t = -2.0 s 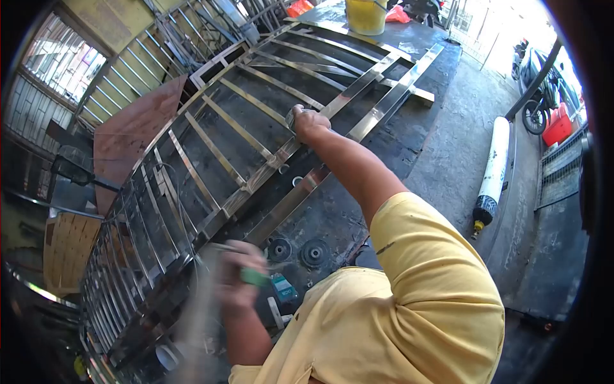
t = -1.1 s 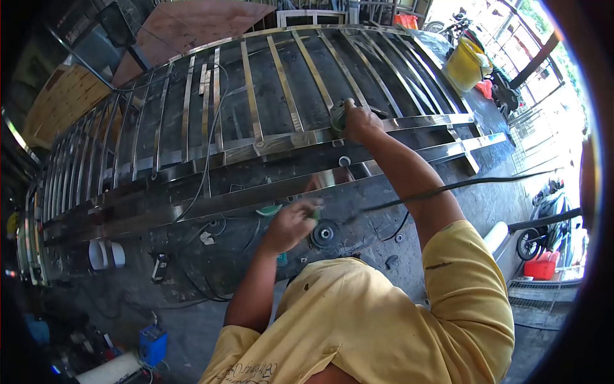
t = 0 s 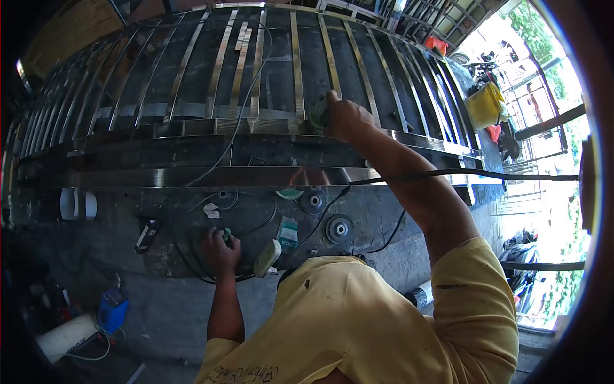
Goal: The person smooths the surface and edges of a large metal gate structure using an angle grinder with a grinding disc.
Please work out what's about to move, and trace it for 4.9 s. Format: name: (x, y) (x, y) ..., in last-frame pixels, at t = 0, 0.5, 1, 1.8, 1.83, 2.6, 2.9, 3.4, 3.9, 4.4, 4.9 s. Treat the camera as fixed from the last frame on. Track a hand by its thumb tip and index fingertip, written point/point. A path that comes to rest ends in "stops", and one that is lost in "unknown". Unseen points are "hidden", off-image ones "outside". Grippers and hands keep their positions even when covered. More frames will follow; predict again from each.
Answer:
green angle grinder: (322, 115) (331, 112) (372, 127) (447, 147) (450, 148) (418, 138) (455, 149) (408, 142) (434, 193) (418, 312) (387, 322)
green polishing compound block: (227, 235) (226, 234) (227, 235) (223, 248) (224, 246) (242, 243) (235, 262) (280, 209) (207, 219) (204, 192) (111, 168)
thin grey cable: (233, 139) (233, 139) (233, 139) (233, 139) (233, 139) (233, 139) (233, 139) (233, 139) (233, 139) (235, 142) (128, 128)
left hand: (230, 237)/(221, 231) (229, 236)/(220, 232) (230, 239)/(221, 232) (229, 248)/(218, 244) (230, 246)/(219, 242) (249, 242)/(237, 235) (240, 261)/(229, 257) (286, 214)/(275, 206) (211, 220)/(199, 215) (204, 198)/(197, 192) (114, 169)/(115, 171)
right hand: (330, 130)/(334, 98) (339, 119)/(340, 93) (372, 143)/(384, 124) (441, 153)/(457, 147) (443, 153)/(458, 147) (413, 149)/(425, 137) (449, 151)/(463, 150) (404, 149)/(414, 133) (438, 180)/(441, 173) (433, 300)/(433, 296) (391, 323)/(401, 302)

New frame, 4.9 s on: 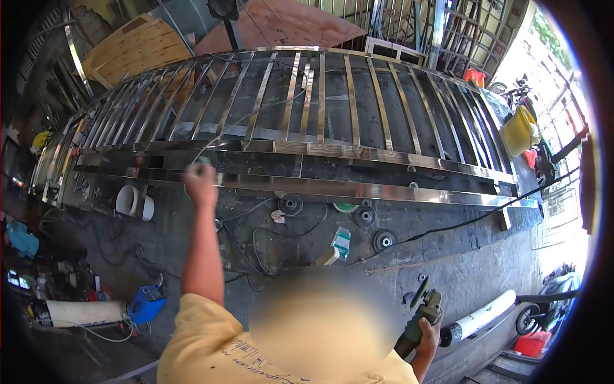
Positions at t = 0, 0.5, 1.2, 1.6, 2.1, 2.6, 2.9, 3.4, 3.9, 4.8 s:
green angle grinder: (420, 322) (352, 251) (322, 223) (329, 216) (381, 161) (369, 138) (338, 135) (327, 136) (313, 133) (374, 152)
green polishing compound block: (203, 163) (287, 216) (286, 201) (292, 200) (229, 163) stops
left hand: (207, 164)/(205, 167) (283, 218)/(288, 213) (289, 207)/(288, 195) (294, 207)/(293, 195) (231, 165)/(227, 158) stops
right hand: (423, 320)/(434, 305) (336, 263)/(374, 238) (304, 235)/(345, 212) (311, 226)/(348, 206) (369, 168)/(400, 157) (362, 145)/(383, 134) (334, 146)/(352, 127) (324, 148)/(342, 129) (308, 147)/(326, 127) (365, 160)/(393, 145)

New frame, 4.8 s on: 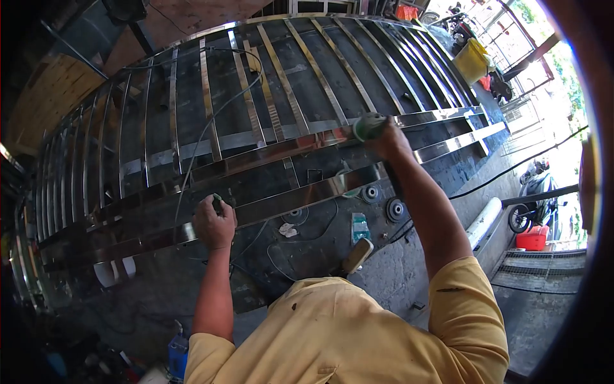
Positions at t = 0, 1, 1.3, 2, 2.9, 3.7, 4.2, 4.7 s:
green angle grinder: (374, 130) (394, 130) (376, 132) (345, 200) (356, 194) (320, 212) (317, 219) (345, 207)
green polishing compound block: (217, 203) (216, 203) (217, 204) (215, 203) (217, 204) (227, 237) (262, 279) (263, 274)
left hand: (220, 202)/(211, 196) (220, 202)/(211, 196) (220, 202)/(210, 195) (220, 202)/(210, 195) (220, 202)/(210, 195) (234, 233)/(224, 227) (268, 281)/(261, 273) (269, 276)/(263, 268)
right hand: (368, 142)/(390, 117) (385, 137)/(408, 131) (367, 142)/(392, 131) (342, 223)/(363, 189) (351, 214)/(371, 185) (319, 238)/(338, 199) (311, 242)/(326, 196) (343, 222)/(354, 191)

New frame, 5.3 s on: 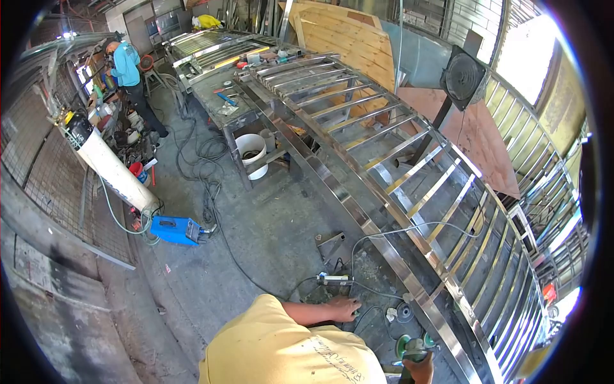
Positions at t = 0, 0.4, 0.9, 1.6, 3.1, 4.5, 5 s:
large stainless steel gate: (408, 178) (408, 178) (408, 178) (408, 178) (408, 178) (408, 178) (344, 126)
left hand: (354, 316)/(357, 305) (355, 317)/(356, 306) (357, 317)/(353, 309) (358, 315)/(355, 305) (249, 339)/(251, 329) (173, 265)/(172, 267) (234, 177)/(233, 176)
right hand: (403, 362)/(416, 351) (392, 358)/(424, 338) (399, 359)/(413, 338) (403, 372)/(416, 378) outside (270, 276)/(279, 280) (304, 152)/(314, 149)

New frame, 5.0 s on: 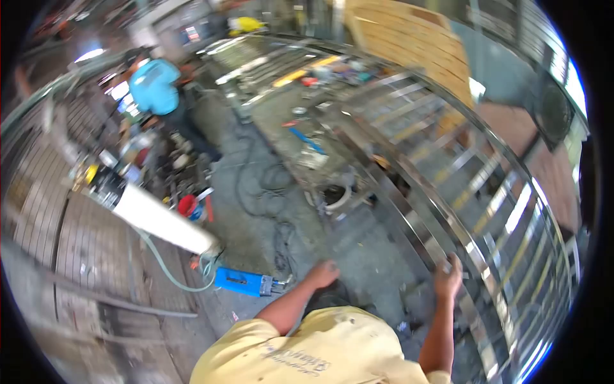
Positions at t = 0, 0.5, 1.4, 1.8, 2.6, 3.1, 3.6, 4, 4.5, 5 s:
large stainless steel gate: (470, 202) (457, 161) (443, 168) (438, 176) (441, 181) (468, 195) (481, 239) (495, 282) stops
left hand: (338, 271)/(334, 264) (366, 176)/(364, 172) (372, 146)/(372, 145) (371, 150)/(371, 148) (370, 152)/(370, 151) (370, 150)/(369, 151) (375, 158)/(370, 157) (420, 199)/(418, 197) (454, 382)/outside outside
right hand: (441, 262)/(450, 255) (447, 252)/(447, 257) (434, 227)/(439, 235) (433, 227)/(438, 238) (434, 232)/(438, 235) (434, 232)/(439, 237) (438, 226)/(441, 235) (478, 297)/(482, 300) unknown

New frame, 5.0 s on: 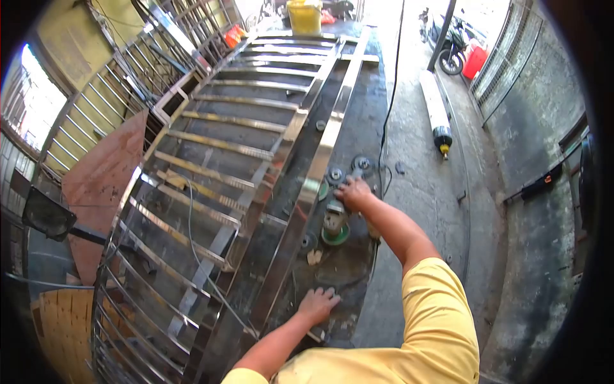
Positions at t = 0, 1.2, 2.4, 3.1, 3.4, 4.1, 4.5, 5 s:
green angle grinder: (338, 211) (325, 369) outside outside outside outside outside outside
green polishing compound block: hidden (203, 374) outside outside outside outside hidden hidden
left hand: (328, 305)/(338, 297) (195, 381)/(189, 369) outside outside outside outside outside outside
right hand: (346, 201)/(338, 195) (346, 381)/(313, 359) outside outside outside outside outside outside

